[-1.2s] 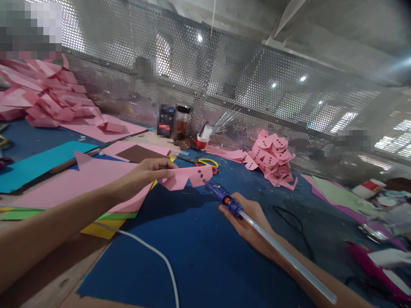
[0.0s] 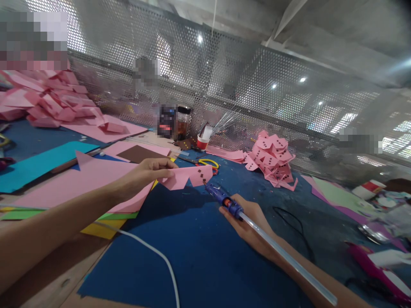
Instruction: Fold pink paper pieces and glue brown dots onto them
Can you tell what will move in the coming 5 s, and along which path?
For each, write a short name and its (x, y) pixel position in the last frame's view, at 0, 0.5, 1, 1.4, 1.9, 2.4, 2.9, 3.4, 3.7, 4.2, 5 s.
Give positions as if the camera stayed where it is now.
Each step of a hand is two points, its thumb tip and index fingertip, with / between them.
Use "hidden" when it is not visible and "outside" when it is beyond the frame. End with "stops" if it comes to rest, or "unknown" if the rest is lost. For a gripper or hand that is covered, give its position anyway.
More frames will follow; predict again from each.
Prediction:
folded pink paper piece with brown dots: (188, 175) (188, 175) (188, 176) (188, 176) (188, 175) (188, 175) (188, 175) (188, 174) (191, 177) (193, 172) (199, 182)
blue hot glue gun: (229, 203) (229, 203) (229, 203) (229, 203) (231, 202) (230, 203) (228, 204) (232, 203) (254, 196) (255, 198) (228, 216)
left hand: (177, 172)/(180, 174) (178, 173)/(179, 174) (178, 173)/(179, 175) (178, 173)/(180, 175) (179, 173)/(180, 175) (178, 173)/(180, 175) (177, 173)/(179, 175) (177, 173)/(179, 175) (180, 174)/(182, 174) (182, 174)/(184, 171) (186, 184)/(187, 180)
right hand: (223, 210)/(229, 212) (222, 210)/(229, 212) (222, 211)/(229, 212) (223, 209)/(230, 211) (225, 208)/(231, 210) (224, 211)/(229, 212) (223, 211)/(227, 212) (224, 209)/(230, 211) (240, 202)/(244, 211) (243, 204)/(245, 207) (223, 225)/(223, 217)

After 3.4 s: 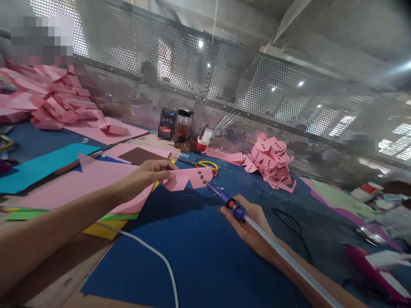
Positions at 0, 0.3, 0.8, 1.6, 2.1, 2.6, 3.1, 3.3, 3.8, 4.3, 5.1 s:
folded pink paper piece with brown dots: (188, 176) (191, 179) (194, 174) (199, 183) (200, 182) (204, 185) stops
blue hot glue gun: (231, 204) (252, 197) (253, 200) (227, 217) (216, 213) (213, 214) stops
left hand: (178, 175)/(179, 177) (180, 176)/(182, 176) (182, 176)/(185, 173) (187, 185)/(187, 182) (182, 187)/(189, 181) (185, 188)/(188, 183) stops
right hand: (223, 210)/(230, 212) (239, 203)/(243, 212) (242, 205)/(244, 208) (223, 225)/(222, 218) (211, 223)/(212, 219) (212, 225)/(212, 217) (214, 226)/(212, 218) (214, 224)/(213, 218) (214, 225)/(213, 218) (214, 225)/(214, 220) (215, 225)/(217, 223)

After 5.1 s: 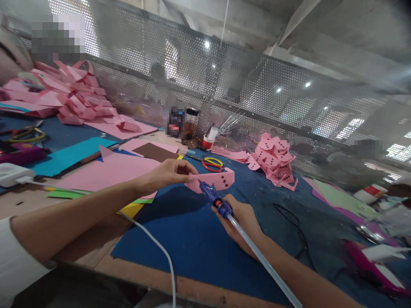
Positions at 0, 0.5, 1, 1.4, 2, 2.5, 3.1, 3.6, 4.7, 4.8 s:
folded pink paper piece with brown dots: (211, 179) (211, 179) (211, 178) (211, 178) (206, 168) (187, 150) (184, 150) (184, 150) (187, 151) (188, 152)
blue hot glue gun: (218, 203) (218, 203) (217, 203) (218, 203) (231, 193) (228, 176) (215, 178) (212, 178) (217, 178) (218, 180)
left hand: (196, 179)/(197, 176) (196, 179)/(197, 176) (196, 179)/(197, 176) (195, 180)/(197, 176) (191, 170)/(193, 166) (177, 152)/(178, 149) (174, 152)/(175, 149) (175, 154)/(176, 150) (176, 155)/(176, 151) (177, 157)/(177, 153)
right hand: (220, 213)/(222, 211) (219, 213)/(224, 212) (219, 212)/(223, 212) (220, 212)/(223, 211) (221, 202)/(226, 210) (221, 183)/(221, 190) (208, 184)/(213, 191) (207, 186)/(215, 195) (209, 186)/(213, 192) (210, 187)/(213, 192)

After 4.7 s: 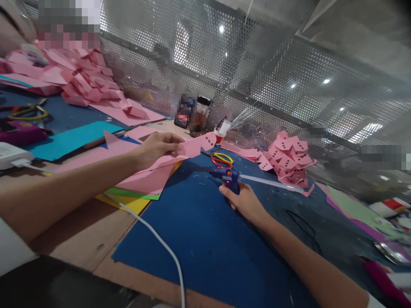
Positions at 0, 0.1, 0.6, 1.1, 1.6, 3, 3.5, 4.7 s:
folded pink paper piece with brown dots: (198, 145) (200, 146) (215, 161) (217, 167) stops
blue hot glue gun: (229, 178) (232, 180) (236, 195) (227, 196) (226, 197) (225, 200) stops
left hand: (186, 148)/(186, 144) (188, 150)/(188, 146) (195, 165)/(200, 159) (196, 170)/(202, 165) (196, 170)/(202, 166) (197, 172)/(203, 167) (198, 173)/(203, 169) (198, 170)/(200, 166)
right hand: (221, 186)/(223, 192) (223, 188)/(225, 193) (228, 202)/(230, 204) (228, 208)/(225, 199) (227, 207)/(224, 198) (227, 209)/(224, 200) (227, 208)/(223, 200) (226, 209)/(225, 204)

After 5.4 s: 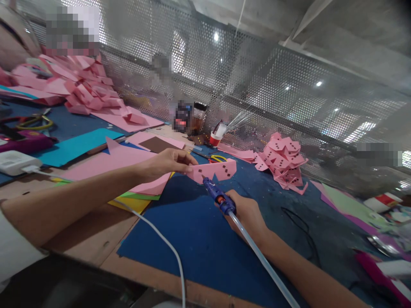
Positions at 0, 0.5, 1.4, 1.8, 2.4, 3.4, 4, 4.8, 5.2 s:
folded pink paper piece with brown dots: (213, 170) (213, 170) (213, 170) (213, 170) (213, 169) (205, 153) (187, 133) (184, 136) (184, 136)
blue hot glue gun: (220, 198) (220, 199) (220, 199) (221, 199) (220, 198) (238, 187) (237, 171) (216, 169) (215, 170)
left hand: (195, 171)/(198, 167) (195, 171)/(198, 167) (194, 171)/(198, 167) (194, 170)/(197, 167) (194, 170)/(197, 167) (189, 158)/(191, 152) (175, 143)/(175, 137) stops
right hand: (222, 207)/(224, 204) (221, 206)/(224, 204) (222, 207)/(226, 206) (222, 206)/(227, 207) (223, 206)/(227, 207) (227, 195)/(227, 199) (228, 177)/(229, 185) (210, 176)/(217, 184) (210, 176)/(217, 185)

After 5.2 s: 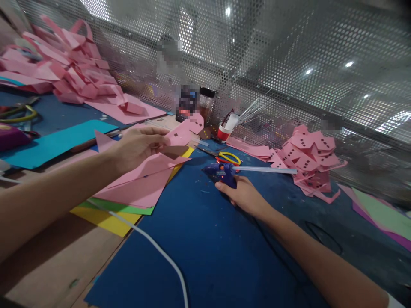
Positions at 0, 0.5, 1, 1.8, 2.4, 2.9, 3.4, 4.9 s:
folded pink paper piece with brown dots: (185, 130) (187, 131) (208, 152) (219, 169) stops
blue hot glue gun: (223, 174) (229, 172) (258, 194) (239, 209) (234, 209) stops
left hand: (172, 141)/(174, 135) (175, 142)/(176, 134) (190, 159)/(190, 152) (196, 174)/(199, 166) stops
right hand: (217, 182)/(226, 192) (220, 180)/(224, 188) (238, 207)/(239, 209) (234, 219)/(233, 210) (235, 221)/(231, 211) stops

